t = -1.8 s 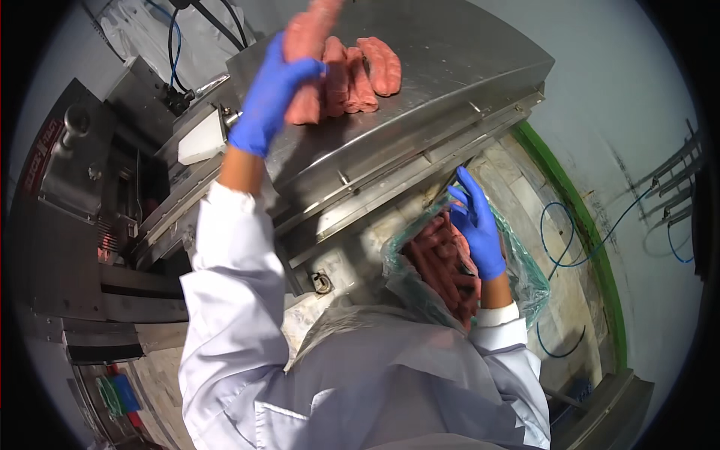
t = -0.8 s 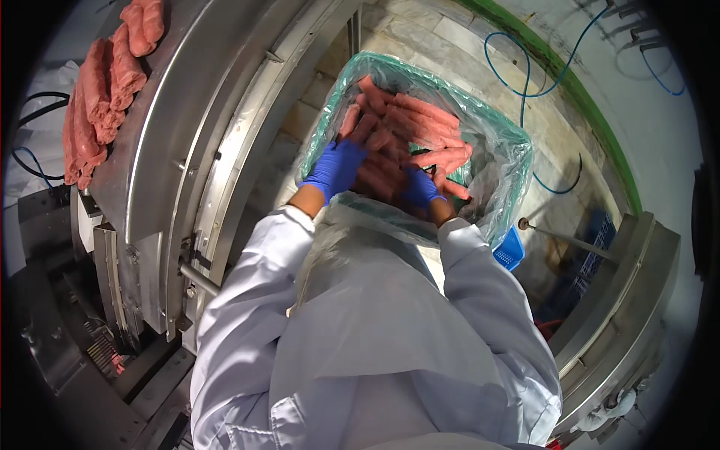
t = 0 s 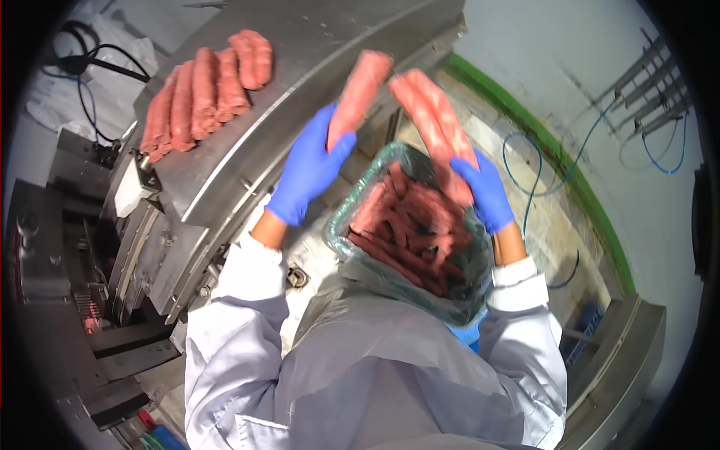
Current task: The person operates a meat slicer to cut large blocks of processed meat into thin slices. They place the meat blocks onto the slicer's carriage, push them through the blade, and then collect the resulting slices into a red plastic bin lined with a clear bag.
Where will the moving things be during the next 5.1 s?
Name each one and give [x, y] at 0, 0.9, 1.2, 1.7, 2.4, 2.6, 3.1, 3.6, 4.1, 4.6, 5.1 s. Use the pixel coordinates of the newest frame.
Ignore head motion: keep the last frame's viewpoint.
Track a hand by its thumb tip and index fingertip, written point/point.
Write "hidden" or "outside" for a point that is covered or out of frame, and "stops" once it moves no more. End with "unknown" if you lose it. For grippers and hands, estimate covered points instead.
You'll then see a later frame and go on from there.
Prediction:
pink meat log: [358, 99] [275, 52] stops
pair of pink meat logs: [436, 133] [305, 33] stops
curved pink meat log: hidden hidden [398, 232] [379, 225] [386, 182] [377, 201] [194, 127] [203, 55] [202, 69] stops
pink meat log: hidden hidden hidden [396, 174] [418, 185] [432, 191] [442, 215] [219, 59] [231, 65] hidden hidden
left hand: [353, 135]/[339, 106] [403, 202]/[407, 190] [397, 223]/[401, 220] [355, 227]/[357, 207] [392, 202]/[387, 193] [364, 222]/[363, 210] [189, 147]/[197, 145] [195, 54]/[180, 66] [383, 125]/[382, 92] [421, 215]/[426, 206] [407, 226]/[407, 208]
right hand: [453, 161]/[453, 154] [439, 226]/[445, 218] [427, 264]/[432, 250] [393, 174]/[396, 178] [405, 200]/[404, 199] [433, 197]/[446, 190] [441, 201]/[427, 200] [228, 52]/[235, 52] [429, 106]/[432, 92] [445, 281]/[451, 272] [441, 244]/[456, 255]

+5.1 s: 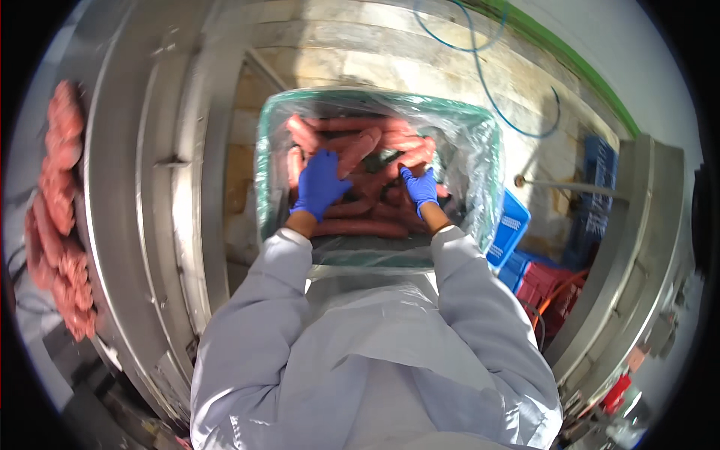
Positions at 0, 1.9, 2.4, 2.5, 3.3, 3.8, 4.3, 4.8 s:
pink meat log: [356, 152] hidden [62, 272] stops
long pink meat log: [405, 162] hidden [67, 130] stops
short pink meat piece: hidden [81, 318] [81, 318] [87, 319] hidden hidden [65, 285] [65, 285]
left hand: [348, 180]/[336, 160] [128, 377]/[103, 380] [89, 344]/[76, 344] [93, 323]/[87, 323] [67, 303]/[62, 293] outside outside outside
right hand: [402, 166]/[427, 167] [348, 65]/[340, 38] [373, 146]/[365, 132] [364, 143]/[356, 127] [414, 161]/[413, 143] [379, 139]/[379, 116] [381, 135]/[378, 114] [371, 152]/[372, 153]

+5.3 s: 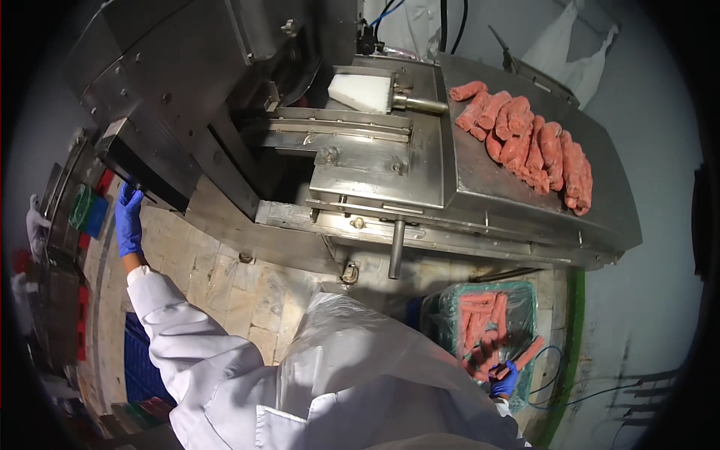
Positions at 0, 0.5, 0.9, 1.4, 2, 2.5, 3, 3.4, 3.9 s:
pink meat log: [493, 109] [493, 109] [493, 109] [493, 109] [493, 109] [493, 109] [491, 109] [507, 72] hidden
long pink meat log: [522, 359] [553, 350] [592, 267] [374, 92] hidden hidden hidden hidden hidden
left hand: [138, 191]/[133, 178] [139, 189]/[133, 176] [139, 192]/[134, 178] [145, 203]/[136, 186] [140, 212]/[133, 199] [135, 207]/[129, 194] [137, 203]/[132, 189] [140, 213]/[134, 199] [141, 211]/[138, 199]
right hand: [510, 363]/[505, 367] [540, 357]/[537, 355] [569, 313]/[588, 282] [394, 115]/[404, 86] [392, 79]/[404, 51] [531, 100]/[544, 98] [482, 120]/[489, 92] [518, 68]/[516, 70] [323, 86]/[321, 87]

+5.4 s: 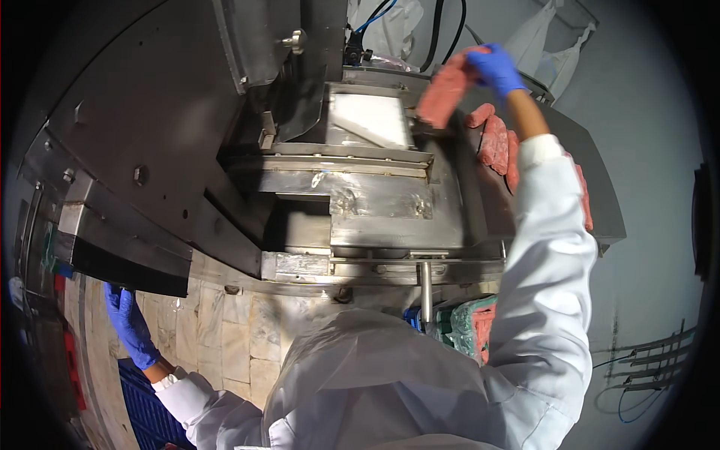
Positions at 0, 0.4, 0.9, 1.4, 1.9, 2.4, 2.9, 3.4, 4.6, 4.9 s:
curved pink meat log: [447, 90] [329, 133] hidden hidden hidden hidden hidden hidden hidden hidden
flat pink meat log: [493, 144] [493, 144] [499, 137] [502, 141] [442, 109] hidden hidden hidden hidden hidden
right hand: [467, 54]/[469, 59] [357, 104]/[370, 101] [490, 142]/[504, 129] [477, 143]/[499, 133] [444, 127]/[450, 106] [309, 129]/[308, 109] [459, 108]/[472, 101] [482, 115]/[490, 109] [371, 101]/[364, 89] [567, 135]/[569, 122]

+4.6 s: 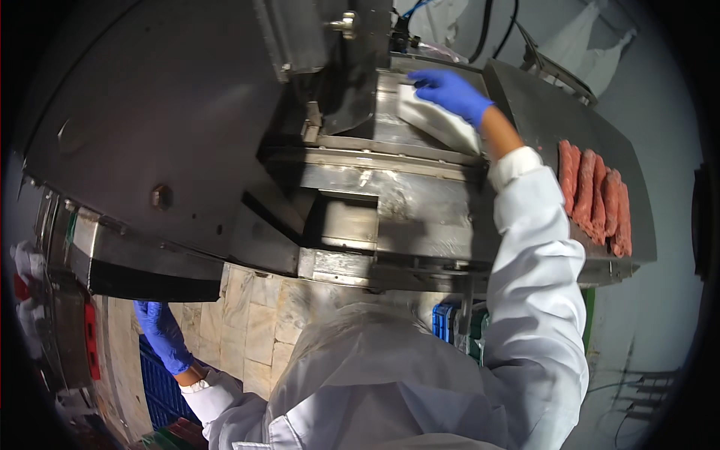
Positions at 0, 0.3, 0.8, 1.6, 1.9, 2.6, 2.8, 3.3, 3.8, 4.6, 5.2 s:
pink meat log: hidden hidden [605, 191] [377, 115] hidden hidden hidden hidden hidden hidden hidden
frosty pink meat log: [585, 188] [585, 188] [585, 188] [585, 188] [585, 188] [585, 188] [594, 188] [527, 123] hidden hidden hidden
left hand: [154, 298]/[144, 276] [145, 289]/[136, 265] [137, 282]/[132, 258] [153, 293]/[143, 269] [150, 294]/[140, 273] [135, 280]/[129, 260] [136, 280]/[132, 259] [148, 287]/[138, 264] [158, 296]/[146, 274] [131, 277]/[128, 258] [135, 282]/[130, 262]
right hand: [419, 95]/[411, 80] [616, 150]/[618, 135] [602, 183]/[613, 179] [373, 95]/[368, 99] [458, 83]/[450, 79] [577, 183]/[601, 173] [579, 186]/[596, 169] [526, 141]/[535, 108] [353, 121]/[346, 106] [643, 227]/[653, 224] [619, 214]/[623, 207]

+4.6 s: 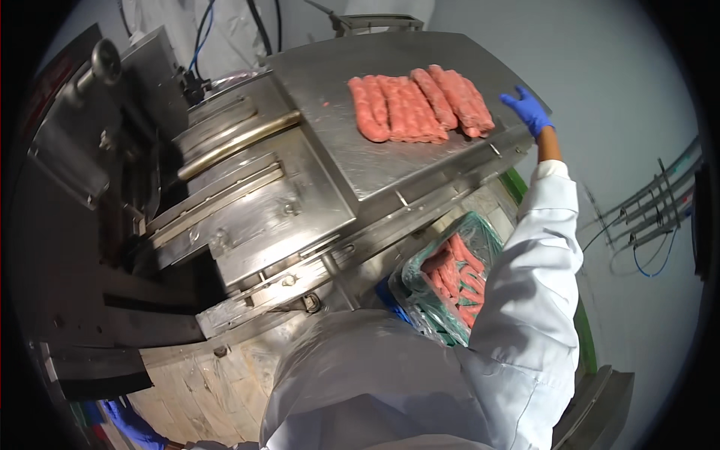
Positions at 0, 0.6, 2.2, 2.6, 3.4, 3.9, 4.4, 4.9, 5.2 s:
long pink meat log: [363, 110] [363, 110] [363, 110] [363, 110] [335, 95] [189, 167] hidden hidden hidden
left hand: [106, 401]/[99, 390] [110, 404]/[101, 391] [113, 404]/[102, 391] [110, 401]/[99, 386] [120, 406]/[107, 391] [120, 401]/[110, 388] [124, 408]/[112, 396] [112, 408]/[104, 392] [107, 402]/[99, 387]
right hand: [499, 95]/[515, 86] [464, 102]/[468, 93] [383, 120]/[402, 95] [360, 125]/[378, 104] [343, 106]/[359, 76] [197, 180]/[193, 163] [254, 102]/[252, 86] [482, 84]/[494, 75] [439, 97]/[457, 81]

